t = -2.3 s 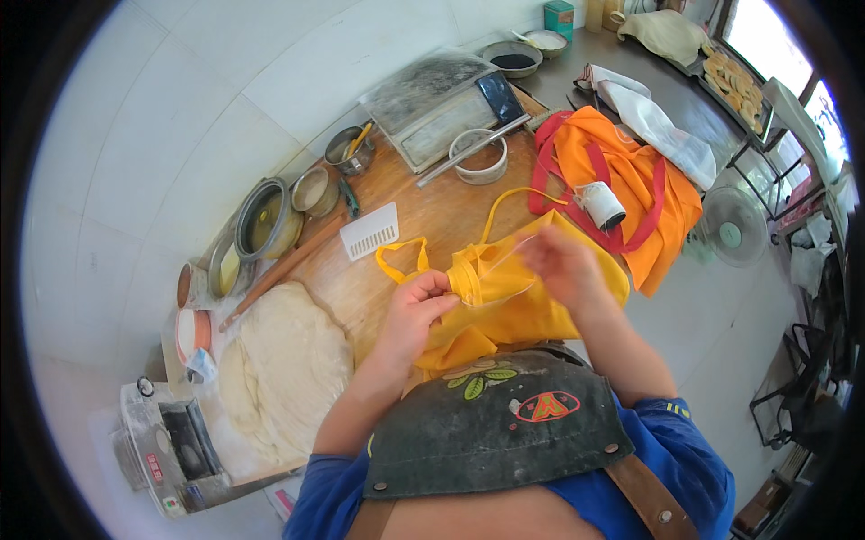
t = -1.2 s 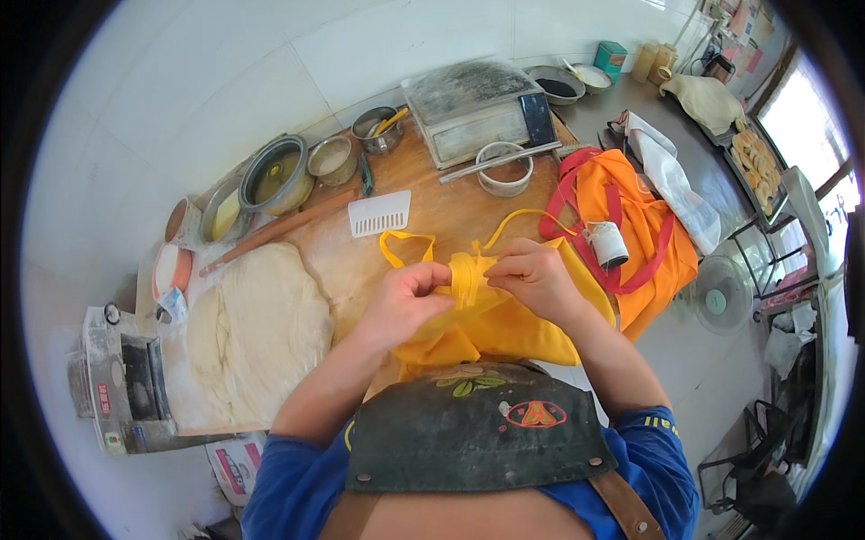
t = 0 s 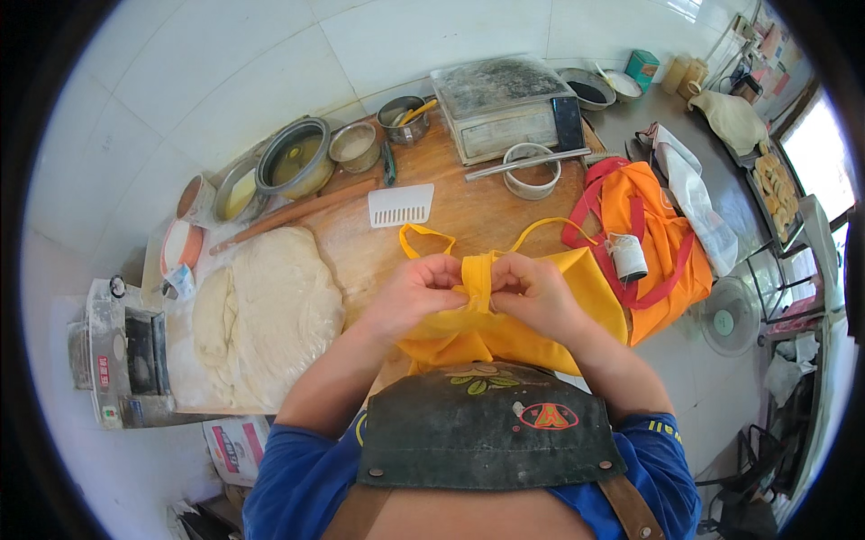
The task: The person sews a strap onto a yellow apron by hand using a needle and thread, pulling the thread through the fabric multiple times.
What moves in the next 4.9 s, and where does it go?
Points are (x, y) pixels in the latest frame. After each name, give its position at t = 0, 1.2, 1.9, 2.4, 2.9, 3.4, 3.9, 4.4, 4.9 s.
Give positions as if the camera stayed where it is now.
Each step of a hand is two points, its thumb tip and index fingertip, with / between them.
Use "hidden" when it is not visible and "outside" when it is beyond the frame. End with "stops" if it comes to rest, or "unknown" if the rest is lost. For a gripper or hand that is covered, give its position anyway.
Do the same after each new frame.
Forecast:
yellow apron: (511, 313) (509, 315) (535, 307) (510, 314) (517, 317) (511, 313) (516, 313) (497, 317) (511, 315)
needle with white thread: (491, 292) (506, 295) (449, 284) (484, 264) (495, 290) (597, 267) (578, 255) (481, 283) (460, 295)
left hand: (465, 299)/(474, 279) (448, 273)/(450, 269) (441, 283)/(440, 276) (454, 291)/(458, 283) (468, 307)/(472, 297) (455, 289)/(458, 280) (464, 297)/(467, 283) (449, 299)/(455, 279) (457, 297)/(463, 275)
right hand: (491, 307)/(486, 286) (529, 304)/(529, 297) (459, 290)/(462, 282) (486, 268)/(482, 272) (493, 275)/(492, 281) (682, 245)/(681, 241) (628, 232)/(624, 219) (487, 290)/(484, 285) (482, 302)/(477, 293)

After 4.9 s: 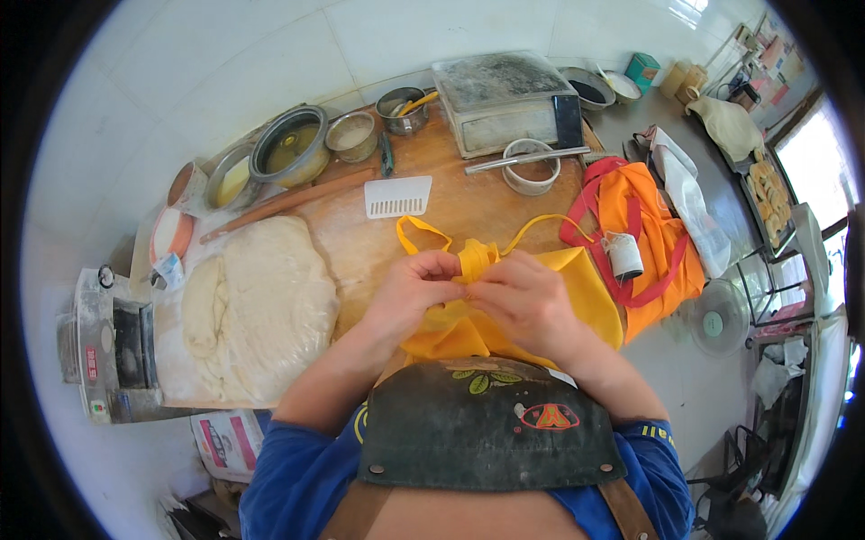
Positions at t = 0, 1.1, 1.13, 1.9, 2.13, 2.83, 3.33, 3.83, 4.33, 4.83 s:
needle with white thread: (465, 289) (461, 292) (460, 291) (491, 253) (483, 275) (490, 290) (546, 248) (638, 312) (501, 275) (487, 291)
left hand: (458, 291)/(465, 269) (444, 271)/(448, 262) (443, 271)/(447, 263) (448, 287)/(453, 264) (455, 288)/(462, 260) (461, 297)/(468, 272) (452, 286)/(457, 262) (459, 289)/(466, 266) (464, 297)/(471, 273) (460, 301)/(467, 276)
right hand: (486, 297)/(482, 288) (482, 304)/(476, 293) (479, 303)/(473, 292) (491, 261)/(492, 258) (477, 281)/(468, 282) (481, 308)/(467, 295) (596, 252)/(593, 244) (771, 298)/(763, 289) (513, 278)/(513, 272) (489, 302)/(489, 296)

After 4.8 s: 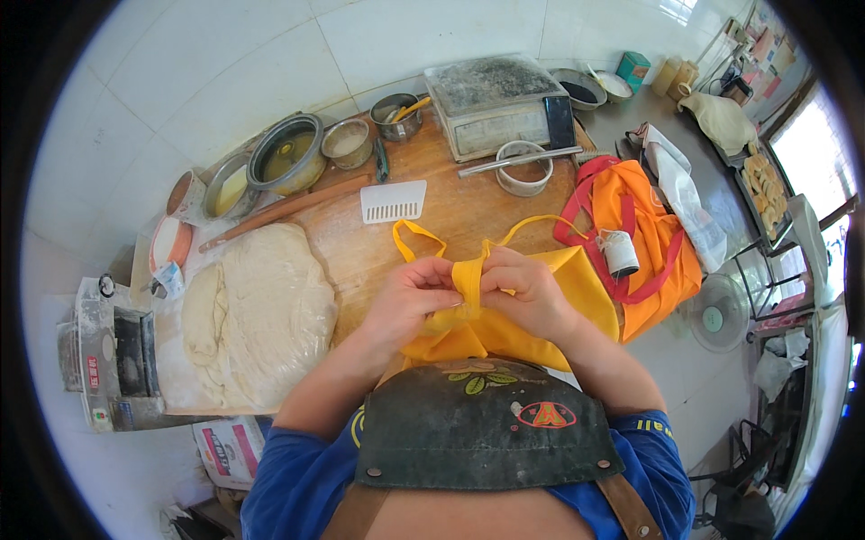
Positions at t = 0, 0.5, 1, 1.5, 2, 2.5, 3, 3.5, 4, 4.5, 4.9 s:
yellow apron: (506, 316) (513, 319) (533, 300) (499, 304) (498, 309) (530, 298) (505, 311) (513, 307) (513, 307) (510, 311) (505, 316)
needle with white thread: (481, 289) (468, 291) (447, 305) (610, 291) (491, 297) (454, 290) (475, 256) (484, 277) (599, 278) (477, 270) (463, 278)
left hand: (455, 300)/(462, 275) (441, 310)/(452, 285) (445, 307)/(454, 284) (429, 283)/(430, 263) (439, 283)/(442, 260) (435, 289)/(437, 276) (444, 291)/(445, 268) (454, 305)/(459, 279) (435, 302)/(447, 276) (443, 308)/(453, 285) (434, 304)/(440, 280)
right hand: (484, 300)/(483, 294) (471, 308)/(466, 299) (467, 323)/(466, 316) (776, 281)/(772, 263) (516, 303)/(515, 295) (467, 307)/(466, 304) (483, 266)/(481, 263) (491, 265)/(490, 272) (728, 252)/(725, 248) (494, 276)/(491, 273) (475, 291)/(474, 289)

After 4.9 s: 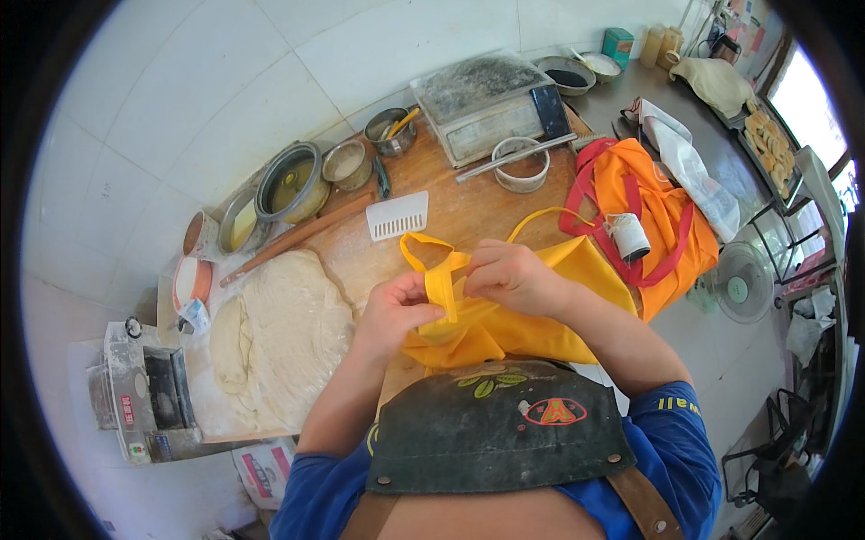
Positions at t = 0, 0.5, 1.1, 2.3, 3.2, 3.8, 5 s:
yellow apron: (511, 316) (512, 311) (516, 306) (535, 299) (510, 312) (514, 309) (501, 314)
needle with white thread: (464, 283) (462, 301) (547, 287) (455, 293) (479, 287) (607, 250) (474, 280)
left hand: (439, 312)/(443, 289) (445, 309)/(450, 284) (431, 295)/(432, 272) (436, 297)/(437, 282) (456, 314)/(463, 299) (455, 319)/(466, 307) (451, 302)/(457, 286)
right hand: (477, 295)/(475, 293) (470, 306)/(468, 294) (662, 232)/(652, 233) (470, 307)/(462, 298) (498, 256)/(490, 261) (708, 192)/(703, 183) (477, 295)/(473, 281)

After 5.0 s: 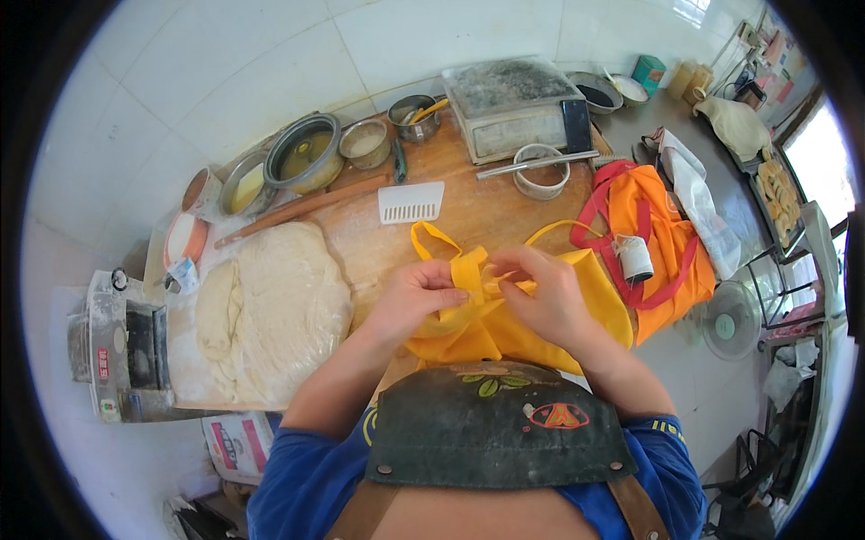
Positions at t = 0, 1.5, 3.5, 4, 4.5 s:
yellow apron: (511, 316) (545, 303) (476, 365) (477, 361) (487, 352)
needle with white thread: (492, 278) (472, 291) hidden hidden hidden
left hand: (464, 297)/(471, 282) (456, 296)/(459, 286) (399, 466)/(411, 481) (392, 449)/(417, 466) (428, 442)/(449, 453)
right hand: (493, 294)/(491, 279) (484, 308)/(483, 304) unknown

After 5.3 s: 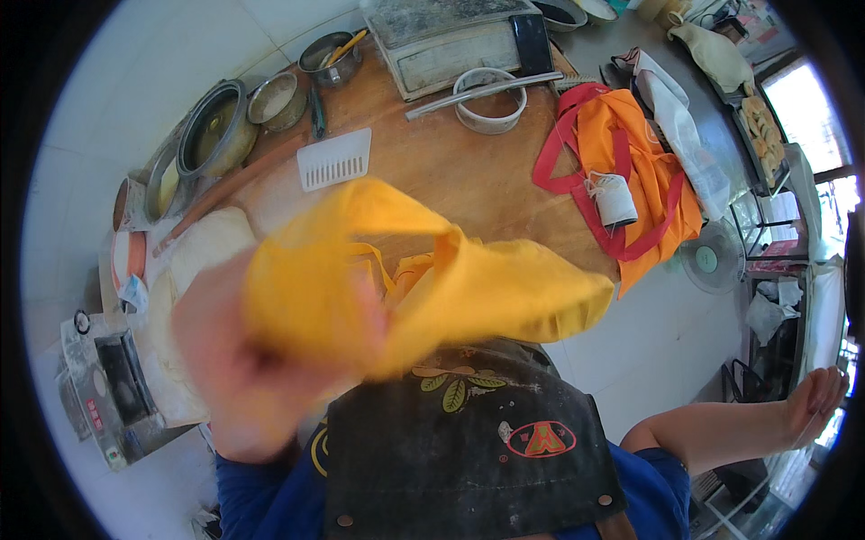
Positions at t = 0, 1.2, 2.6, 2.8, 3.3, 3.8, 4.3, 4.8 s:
yellow apron: (412, 281) (449, 244) (449, 244) (449, 244) (449, 244) (449, 244) (449, 244) (420, 243)
needle with white thread: hidden (341, 245) (572, 258) (481, 298) (426, 298) (434, 305) (427, 320) hidden
left hand: (385, 314)/(383, 285) (119, 210)/(129, 185) (424, 297)/(432, 305) (435, 303)/(446, 311) (415, 293)/(424, 286) (425, 321)/(412, 318) (382, 327)/(375, 315) (249, 243)/(254, 204)

